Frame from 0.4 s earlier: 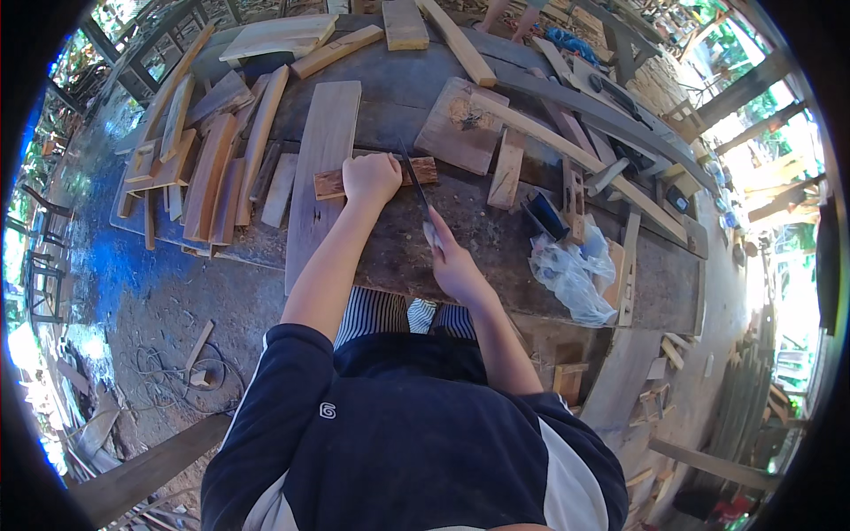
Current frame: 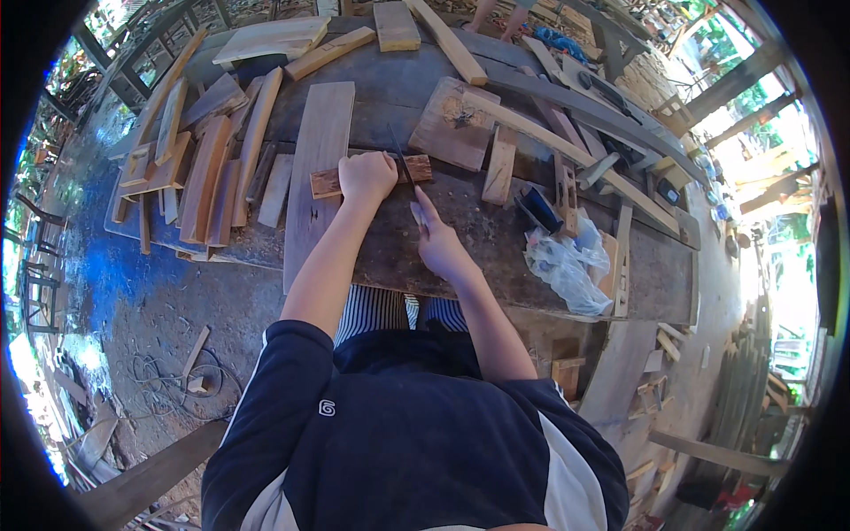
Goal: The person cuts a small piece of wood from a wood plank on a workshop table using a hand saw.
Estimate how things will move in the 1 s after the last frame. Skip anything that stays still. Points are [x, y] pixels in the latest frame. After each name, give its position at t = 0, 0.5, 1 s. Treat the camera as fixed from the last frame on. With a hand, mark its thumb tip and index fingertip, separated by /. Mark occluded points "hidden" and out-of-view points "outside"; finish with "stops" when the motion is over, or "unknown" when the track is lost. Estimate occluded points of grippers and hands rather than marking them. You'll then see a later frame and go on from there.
small hand saw with dark blade: [406, 175] [403, 157] [417, 188]
right hand: [424, 228]/[422, 187] [415, 198]/[413, 161] [434, 237]/[431, 199]

